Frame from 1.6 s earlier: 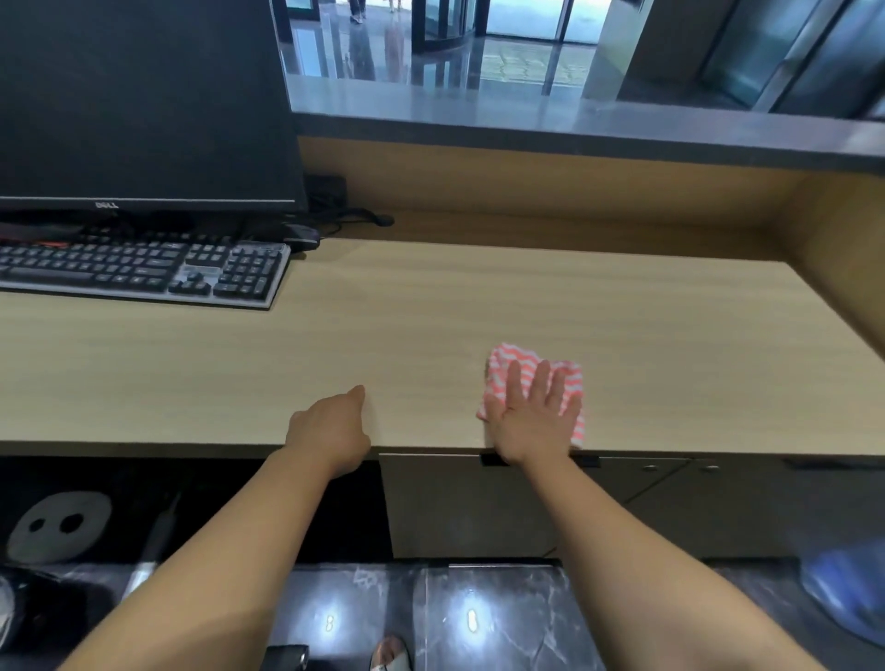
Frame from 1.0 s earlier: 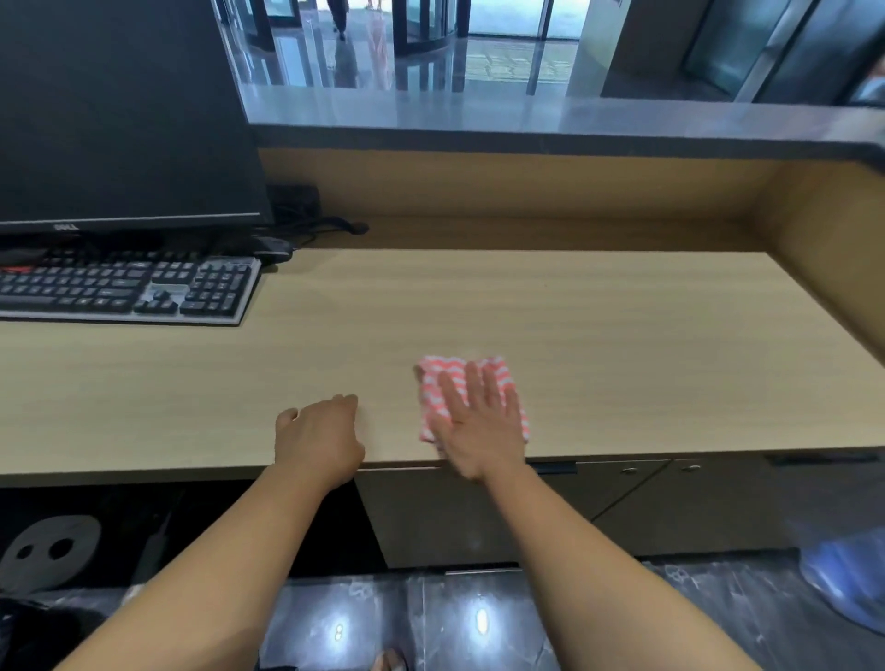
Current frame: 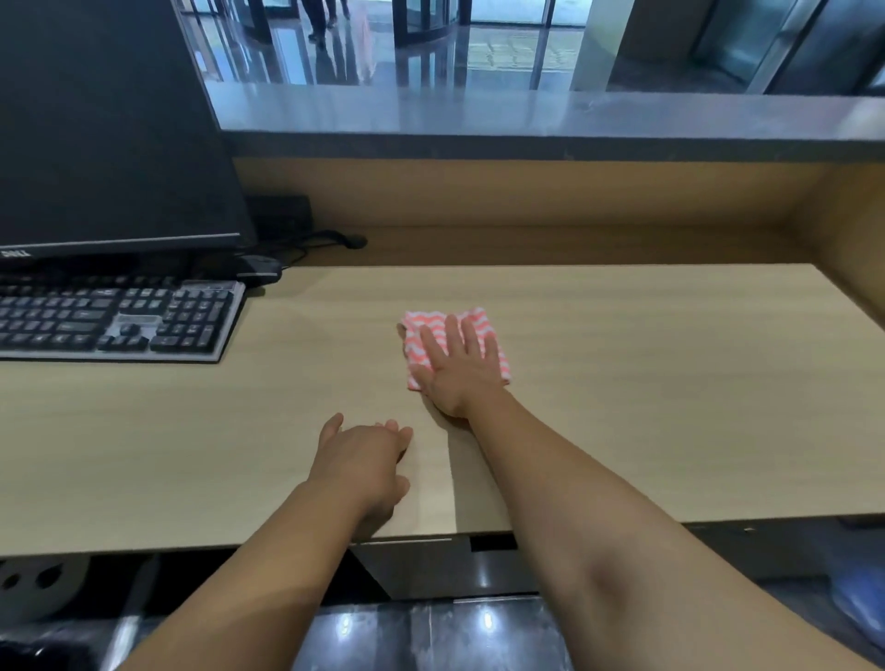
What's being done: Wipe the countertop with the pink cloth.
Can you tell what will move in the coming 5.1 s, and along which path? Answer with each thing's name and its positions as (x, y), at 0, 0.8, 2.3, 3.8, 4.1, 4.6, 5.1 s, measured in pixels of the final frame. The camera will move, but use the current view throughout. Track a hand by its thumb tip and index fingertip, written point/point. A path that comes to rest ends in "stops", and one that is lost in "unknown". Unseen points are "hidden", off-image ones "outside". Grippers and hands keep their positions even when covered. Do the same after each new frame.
pink and white striped cloth: (454, 349) (526, 346) (458, 46) (435, 90) (313, 100) (538, 104) (361, 111)
left hand: (400, 467)/(409, 414) (478, 342)/(485, 272) (406, 120)/(408, 86) (346, 136)/(362, 96) (287, 150)/(294, 103) (328, 148)/(331, 111) (273, 164)/(279, 131)
right hand: (418, 361)/(425, 323) (577, 378)/(514, 339) (496, 72)/(455, 43) (398, 91)/(413, 68) (285, 105)/(279, 89) (507, 100)/(509, 84) (322, 119)/(328, 83)

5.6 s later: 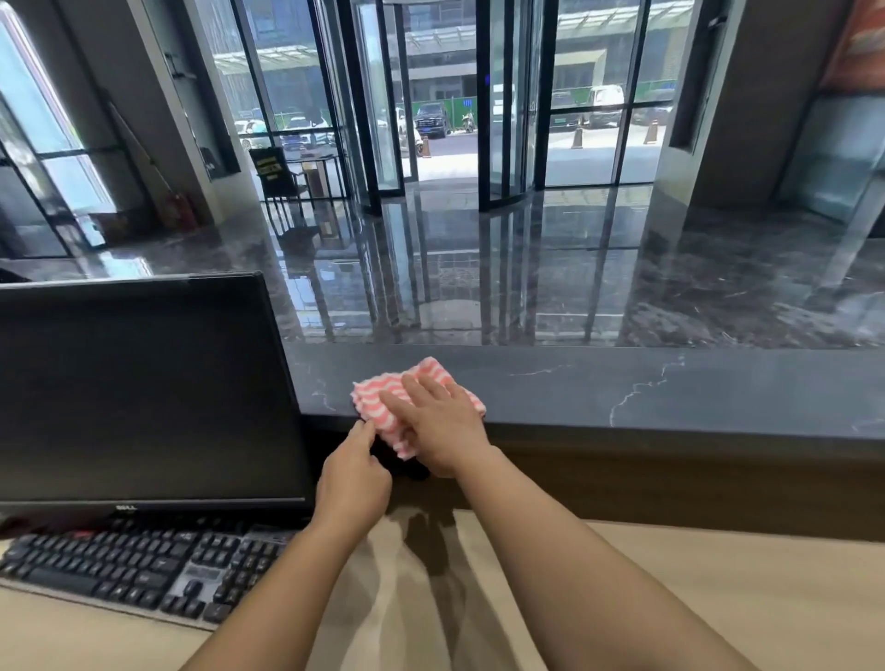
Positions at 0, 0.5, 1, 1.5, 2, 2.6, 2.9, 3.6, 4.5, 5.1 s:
pink and white striped cloth: (415, 403) (598, 408) (665, 395) (735, 361) outside (827, 379) outside (667, 402) (879, 416) (764, 414)
left hand: (366, 458)/(377, 407) (514, 436)/(523, 384) (594, 422)/(627, 389) (700, 398)/(714, 404) (730, 401)/(705, 387) (708, 402)/(701, 382) (706, 401)/(699, 382) (623, 411)/(632, 391) (669, 423)/(687, 420) (686, 411)/(697, 426)
right hand: (409, 435)/(380, 386) (577, 424)/(560, 381) (631, 395)/(625, 366) (717, 369)/(698, 342) (884, 362)/(873, 338) (805, 383)/(780, 355) outside (633, 414)/(628, 374) (852, 430)/(828, 377) (765, 447)/(723, 387)

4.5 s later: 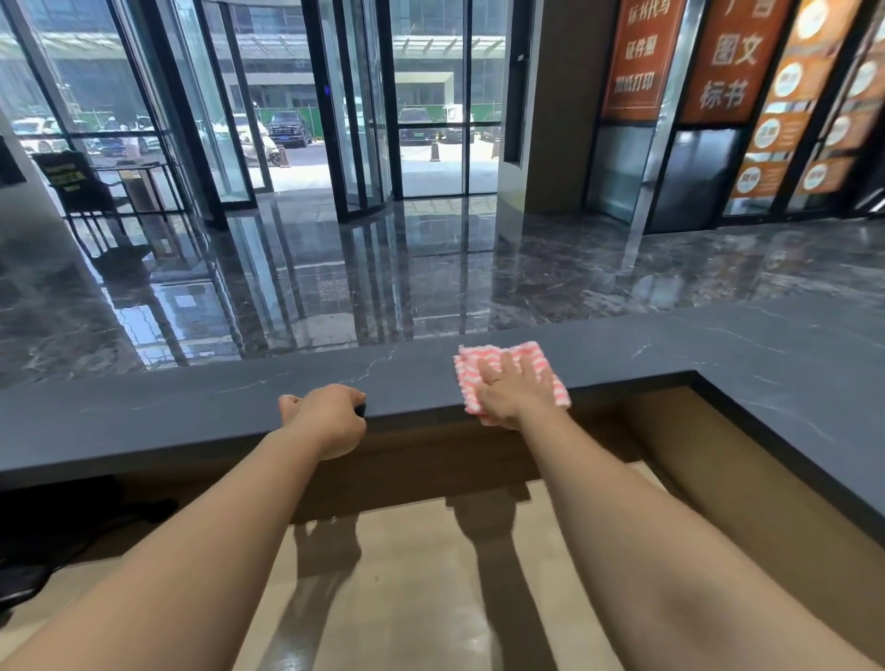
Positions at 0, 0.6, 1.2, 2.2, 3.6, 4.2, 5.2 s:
pink and white striped cloth: (509, 379) (433, 391) (578, 377) (608, 328) (711, 337) (714, 354) (695, 323)
left hand: (337, 414)/(364, 408) (355, 401)/(364, 413) (421, 402)/(430, 399) (580, 359)/(588, 359) (594, 358)/(583, 358) (649, 365)/(644, 371) (756, 363)/(732, 357)
right hand: (490, 394)/(481, 353) (434, 420)/(402, 374) (550, 398)/(548, 356) (593, 338)/(581, 319) (688, 343)/(676, 323) (698, 368)/(679, 340) (690, 346)/(666, 318)

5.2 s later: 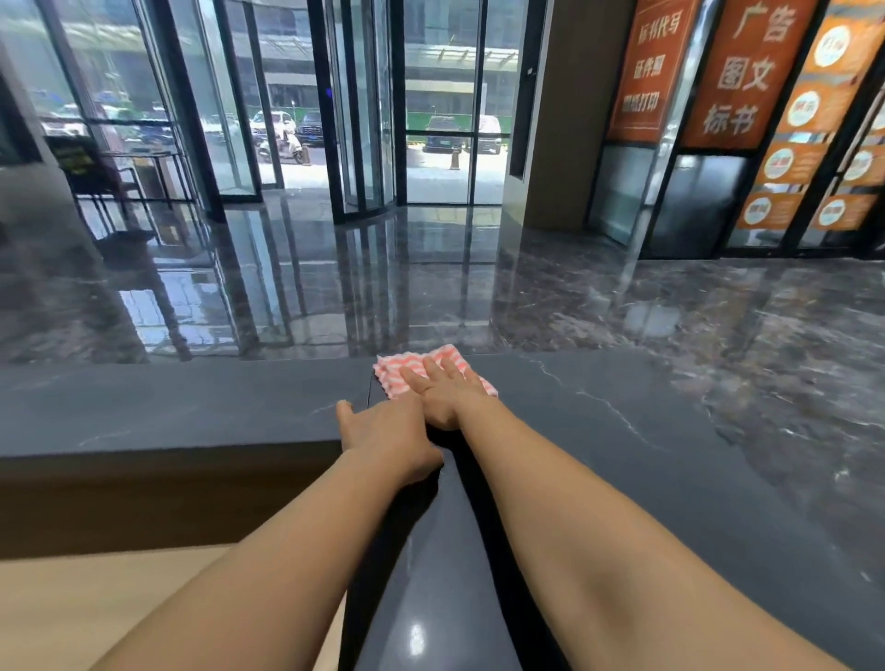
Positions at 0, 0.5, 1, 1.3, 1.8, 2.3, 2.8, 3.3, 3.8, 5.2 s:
pink and white striped cloth: (431, 376) (589, 363) (463, 390) (498, 381) (647, 376) (520, 417) (642, 400) (487, 404) (479, 427) (724, 527)
left hand: (434, 440)/(419, 427) (448, 445)/(420, 447) (444, 441)/(427, 437) (483, 451)/(439, 457) (507, 456)/(436, 446) (504, 458)/(433, 453) (488, 486)/(437, 481) (476, 498)/(416, 485) (479, 521)/(437, 504) outside
right hand: (409, 405)/(406, 366) (564, 370)/(566, 348) (432, 417)/(433, 378) (473, 390)/(470, 366) (615, 379)/(621, 359) (487, 432)/(484, 398) (611, 404)/(610, 377) (455, 422)/(458, 381) (454, 446)/(444, 408) (684, 542)/(672, 489)

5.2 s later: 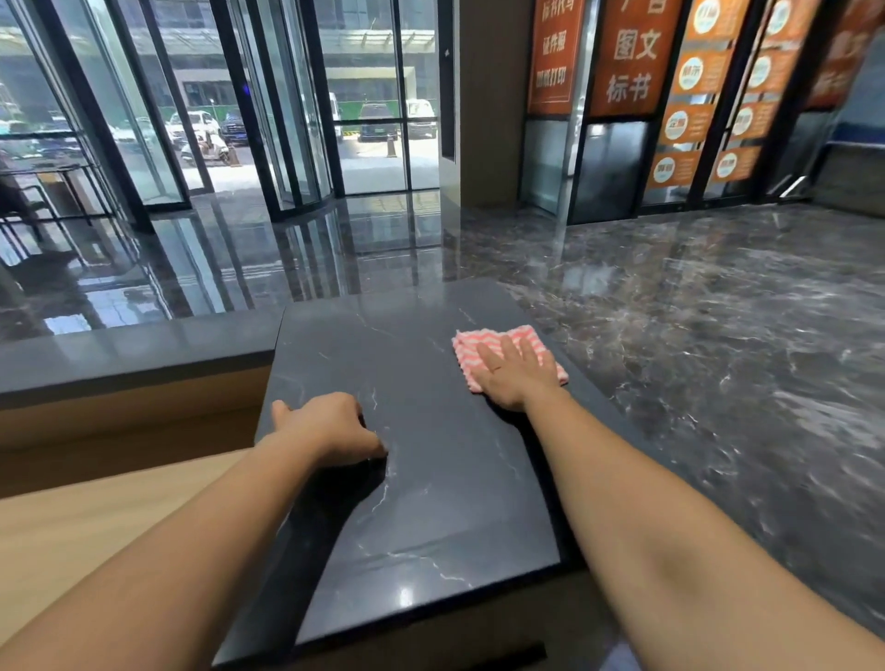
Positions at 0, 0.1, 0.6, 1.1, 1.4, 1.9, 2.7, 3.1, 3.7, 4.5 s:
pink and white striped cloth: (506, 357) (546, 359) (458, 405) (520, 408) (566, 400) (461, 434) (524, 428) (516, 447) (572, 454) (616, 461)
left hand: (383, 438)/(356, 441) (387, 446)/(357, 447) (392, 474)/(365, 466) (368, 493)/(361, 496) (400, 505)/(365, 480) (402, 504)/(363, 477) (402, 506)/(364, 471) (402, 508)/(360, 469) (398, 503)/(368, 491) (448, 507)/(412, 489)
right hand: (478, 367)/(481, 344) (518, 366)/(522, 343) (418, 428)/(426, 383) (490, 421)/(491, 388) (532, 412)/(536, 377) (429, 455)/(430, 414) (487, 445)/(492, 399) (483, 469)/(480, 424) (532, 468)/(534, 420) (579, 472)/(574, 429)

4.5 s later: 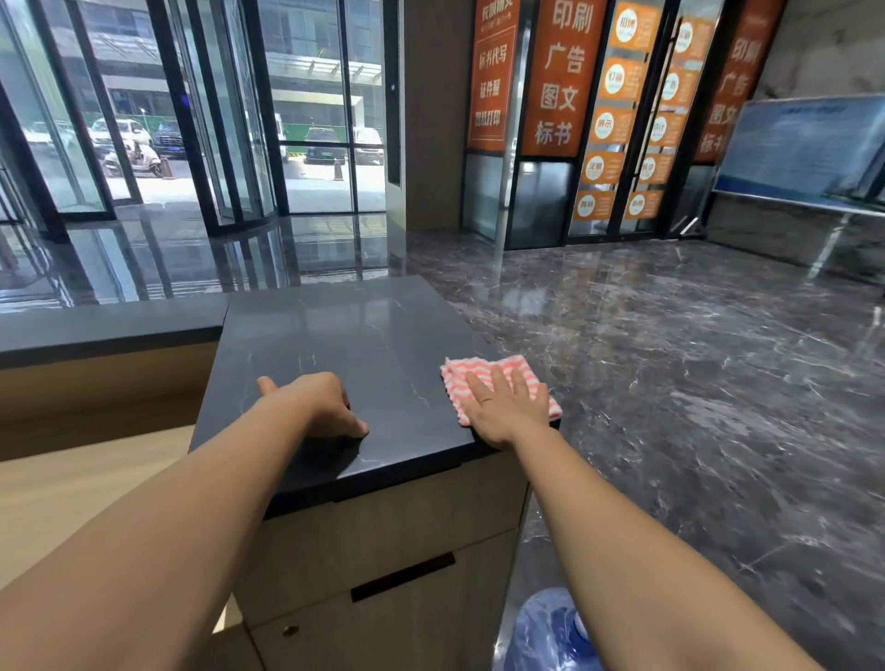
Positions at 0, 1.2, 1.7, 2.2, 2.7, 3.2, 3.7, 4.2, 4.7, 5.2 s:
pink and white striped cloth: (498, 389) (465, 368) (431, 325) (319, 313) (289, 319) (329, 320) (254, 343) (353, 327) (237, 357) (366, 334)
left hand: (370, 420)/(343, 415) (361, 400)/(336, 402) (325, 353)/(316, 351) (225, 327)/(210, 335) (206, 319)/(220, 331) (189, 332)/(202, 354) (183, 337)/(220, 353) (217, 389)/(214, 368) (175, 351)/(217, 357) (183, 352)/(210, 367)
right hand: (470, 395)/(471, 370) (434, 374)/(441, 351) (404, 331)/(411, 313) (291, 322)/(298, 301) (266, 327)/(267, 311) (296, 332)/(311, 304) (223, 353)/(231, 332) (321, 332)/(335, 313) (197, 371)/(212, 344) (338, 343)/(350, 322)

